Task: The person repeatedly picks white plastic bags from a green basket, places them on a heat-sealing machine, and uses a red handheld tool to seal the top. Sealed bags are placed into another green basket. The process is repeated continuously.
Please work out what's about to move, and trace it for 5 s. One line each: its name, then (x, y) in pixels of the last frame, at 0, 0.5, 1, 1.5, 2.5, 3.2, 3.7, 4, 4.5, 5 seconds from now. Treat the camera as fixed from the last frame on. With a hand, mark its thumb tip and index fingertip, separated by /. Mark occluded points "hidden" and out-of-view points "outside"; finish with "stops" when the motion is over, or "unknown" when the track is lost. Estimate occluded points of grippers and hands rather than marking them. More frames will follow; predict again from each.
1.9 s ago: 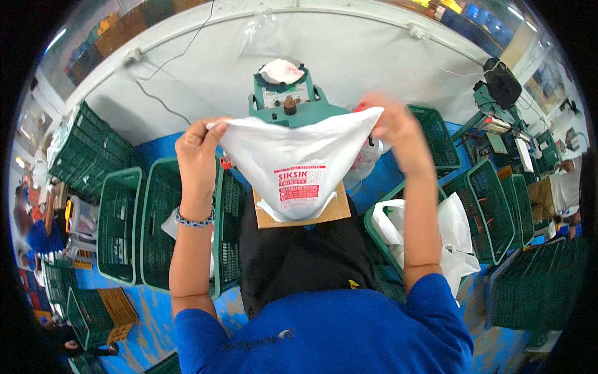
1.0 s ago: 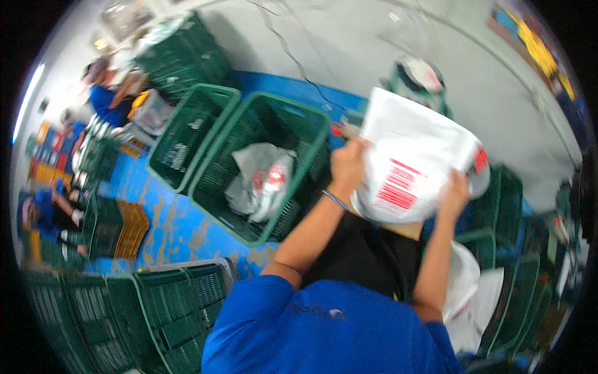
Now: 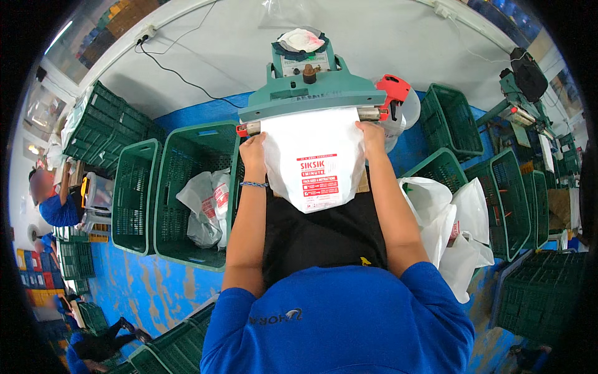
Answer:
white plastic bag with red print: (314, 159) (314, 161) (318, 155) (315, 143) (327, 161) (316, 164) (307, 162) stops
left hand: (263, 134)/(264, 135) (261, 132)/(264, 132) (273, 156)/(271, 162) (265, 137)/(266, 141) (311, 188)/(298, 171) (309, 193)/(299, 179) (300, 198)/(289, 180) (301, 196)/(287, 178) (303, 193)/(292, 179) (303, 196)/(292, 182)
right hand: (355, 123)/(354, 124) (358, 122)/(356, 123) (367, 139)/(363, 138) (365, 138)/(366, 131) (341, 189)/(351, 171) (330, 190)/(342, 172) (325, 185)/(343, 158) stops

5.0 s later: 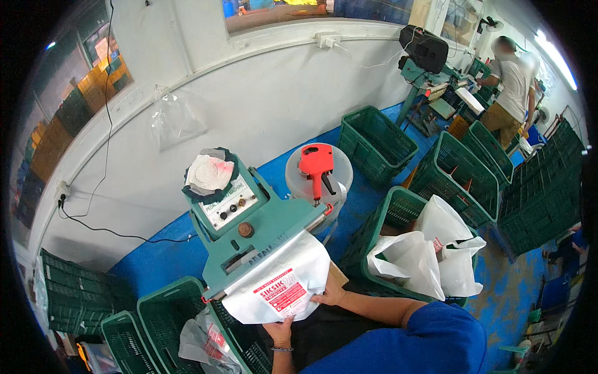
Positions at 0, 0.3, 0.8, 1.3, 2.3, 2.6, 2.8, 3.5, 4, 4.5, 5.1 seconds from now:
white plastic bag with red print: (280, 284) (281, 284) (283, 285) (284, 285) (287, 280) (278, 274) (275, 271) (283, 275) (284, 276) (288, 273) (294, 290)
left hand: (293, 314)/(275, 306) (293, 314)/(276, 307) (294, 315)/(280, 306) (295, 316)/(274, 305) (298, 318)/(275, 303) (293, 309)/(270, 300) (291, 306)/(270, 299) (297, 309)/(271, 300) (279, 314)/(264, 301) (219, 284)/(220, 279) (260, 345)/(259, 345)
right hand: (312, 300)/(308, 269) (311, 299)/(308, 269) (311, 300)/(308, 271) (311, 301)/(310, 271) (312, 295)/(309, 273) (310, 293)/(308, 267) (311, 293)/(311, 264) (308, 222)/(300, 217) (328, 238)/(317, 235) (319, 248)/(311, 244) (350, 252)/(334, 252)

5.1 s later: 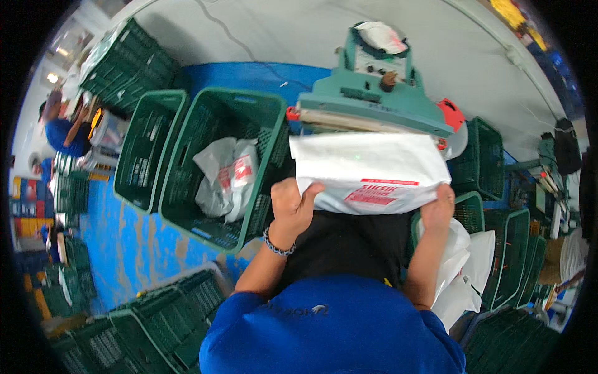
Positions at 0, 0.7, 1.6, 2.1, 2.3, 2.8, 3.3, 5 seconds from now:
white plastic bag with red print: (370, 172) (181, 157) (220, 176) (215, 177) stops
red handheld label gun: (451, 115) (449, 117) (487, 139) (253, 126) (224, 155) (247, 157) (454, 162) (445, 124)
left hand: (316, 180)/(312, 181) (165, 190)/(166, 188) (230, 198)/(226, 195) (181, 218)/(175, 225) (181, 219)/(176, 225) (182, 223)/(178, 227) (181, 220)/(177, 223) (438, 206)/(440, 212)
right hand: (442, 183)/(429, 173) (446, 146)/(451, 144) (479, 163)/(474, 155) (281, 164)/(284, 148) (243, 159)/(248, 153) (261, 150)/(265, 145) (417, 211)/(415, 180) (460, 261)/(461, 264)

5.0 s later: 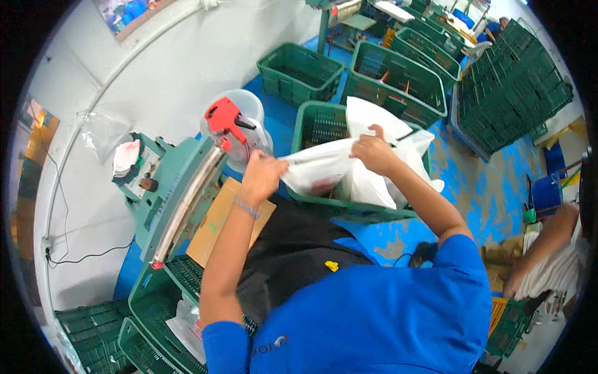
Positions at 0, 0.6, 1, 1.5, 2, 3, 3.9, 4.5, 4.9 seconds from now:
white plastic bag with red print: (320, 168) (161, 181) (165, 238) (163, 240) (179, 210) (212, 221) (217, 229) (217, 234) (195, 224)
left hand: (277, 170)/(284, 169) (60, 227)/(62, 230) (124, 279)/(110, 286) (113, 294)/(98, 275) (160, 260)/(155, 252) (189, 254)/(198, 255) (169, 247)/(173, 247) (195, 266)/(200, 261) (164, 252)/(164, 250)
right hand: (353, 156)/(357, 156) (205, 76)/(208, 64) (179, 153)/(187, 133) (183, 142)/(173, 115) (213, 150)/(209, 154) (230, 180)/(233, 182) (217, 169)/(218, 174) (240, 191)/(241, 196) (221, 132)/(225, 134)

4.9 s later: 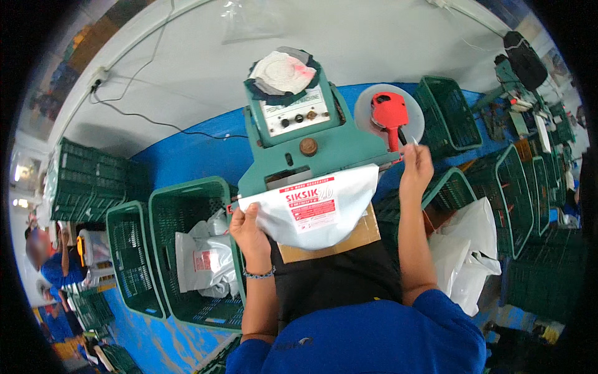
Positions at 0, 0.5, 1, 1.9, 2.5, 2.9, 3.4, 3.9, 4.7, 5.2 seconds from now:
white plastic bag with red print: (312, 206) (325, 215) (321, 202) (331, 221) (332, 215) (327, 209) (328, 208) (324, 207) (315, 192) (307, 188)
red handheld label gun: (389, 112) (393, 115) (380, 243) (393, 109) stops
left hand: (254, 204)/(254, 201) (259, 210)/(261, 207) (257, 206)/(261, 205) (263, 217)/(263, 214) (311, 262)/(298, 233) (316, 246)/(308, 235) (315, 244)/(306, 234) (314, 244)/(306, 234) (317, 240)/(300, 225) (315, 236)/(297, 222)
right hand: (403, 146)/(402, 149) (396, 138)/(406, 134) (374, 276)/(377, 259) (397, 136)/(414, 121) (337, 243)/(350, 213) (340, 239)/(355, 210) (339, 238)/(356, 209) (339, 238)/(358, 208) (338, 245)/(347, 220) (356, 222)/(359, 202)

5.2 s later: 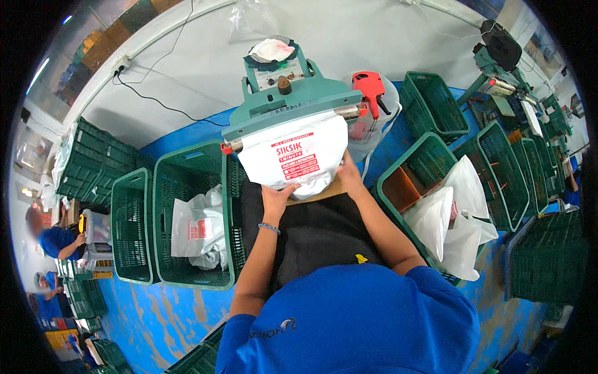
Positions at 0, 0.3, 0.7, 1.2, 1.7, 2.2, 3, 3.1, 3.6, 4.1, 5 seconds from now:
white plastic bag with red print: (295, 155) (291, 152) (295, 158) (305, 195) (310, 193) (281, 207) (193, 226) stops
white plastic bag with red print: (430, 219) (430, 219) (430, 219) (430, 219) (430, 219) (426, 220) (422, 223) (423, 219) (472, 143) (384, 95) (274, 106)
left hand: (298, 186)/(283, 175) (298, 184)/(280, 173) (299, 189)/(286, 178) (230, 161)/(234, 157) (244, 161)/(245, 159) (207, 196)/(211, 205) (163, 264)/(166, 264) (182, 255)/(184, 253) (402, 193)/(405, 155) (364, 118)/(368, 102) (218, 134)/(203, 121)
right hand: (332, 164)/(335, 148) (351, 125)/(347, 112) (342, 111)/(336, 108) (346, 136)/(341, 142) (338, 140)/(334, 144) (335, 129)/(329, 142) (431, 215)/(436, 220) (438, 212)/(439, 216) (496, 116)/(501, 132) (417, 89)/(412, 77) (344, 78)/(346, 70)

